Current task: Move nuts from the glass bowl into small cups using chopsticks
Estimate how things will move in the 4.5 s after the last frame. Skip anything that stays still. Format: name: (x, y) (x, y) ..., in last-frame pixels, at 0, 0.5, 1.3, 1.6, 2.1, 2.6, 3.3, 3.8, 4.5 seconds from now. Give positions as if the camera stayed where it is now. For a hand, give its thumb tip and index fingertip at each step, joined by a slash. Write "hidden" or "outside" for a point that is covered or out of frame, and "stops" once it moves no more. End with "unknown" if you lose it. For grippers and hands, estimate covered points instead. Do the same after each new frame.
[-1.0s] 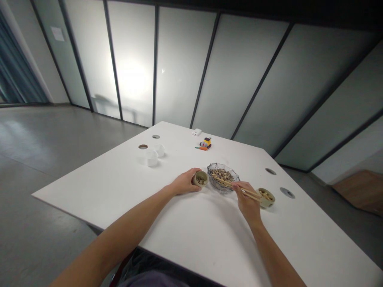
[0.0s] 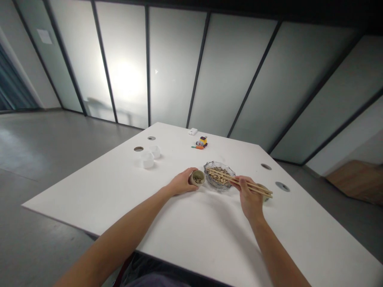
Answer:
pair of wooden chopsticks: (238, 182) (231, 184) (232, 183) (248, 183) (233, 176) (244, 177) (233, 178) (237, 180) (243, 176)
right hand: (240, 178)/(235, 180) (230, 180)/(226, 181) (239, 178)/(233, 181) (244, 176)/(240, 177) (228, 170)/(226, 174) (247, 171)/(242, 174) (235, 171)/(230, 173) (233, 174)/(229, 174) (246, 170)/(240, 173)

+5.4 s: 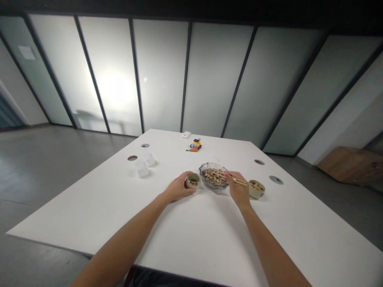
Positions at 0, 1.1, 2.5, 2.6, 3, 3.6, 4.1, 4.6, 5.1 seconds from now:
pair of wooden chopsticks: (233, 178) (239, 174) (231, 175) (234, 174) (231, 175) (224, 178) (229, 176) (225, 178) (231, 178)
right hand: (227, 173)/(223, 174) (237, 168)/(233, 172) (229, 170)/(225, 173) (235, 169)/(231, 172) (232, 169)/(227, 173) (222, 174)/(219, 176) (228, 170)/(227, 174) stops

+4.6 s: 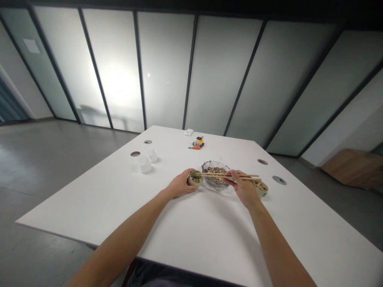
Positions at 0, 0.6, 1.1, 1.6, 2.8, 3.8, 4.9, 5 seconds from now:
pair of wooden chopsticks: (227, 176) (234, 177) (230, 177) hidden (236, 175) hidden (238, 177) (239, 178)

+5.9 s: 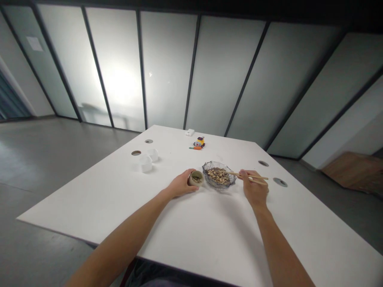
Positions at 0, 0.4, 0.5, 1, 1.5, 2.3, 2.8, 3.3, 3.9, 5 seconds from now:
right hand: (243, 171)/(240, 175) (237, 173)/(235, 177) (239, 172)/(237, 176) (239, 172)/(237, 176) (251, 168)/(246, 172) (242, 172)/(240, 177) (235, 174)/(234, 178) unknown

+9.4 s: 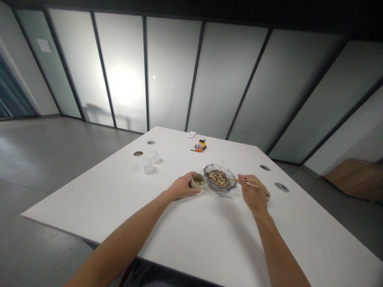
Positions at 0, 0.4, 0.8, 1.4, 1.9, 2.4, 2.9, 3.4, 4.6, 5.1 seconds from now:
pair of wooden chopsticks: (242, 182) (248, 179) (238, 180) (239, 181) (239, 182) (245, 178) (234, 180) (241, 181) (243, 178) (244, 180)
right hand: (239, 176)/(237, 182) (249, 172)/(244, 175) (240, 173)/(235, 177) (236, 177)/(233, 179) (235, 178)/(232, 179) (249, 173)/(244, 176) (240, 174)/(235, 178) (239, 176)/(236, 179) (246, 174)/(240, 176) (243, 173)/(238, 176)

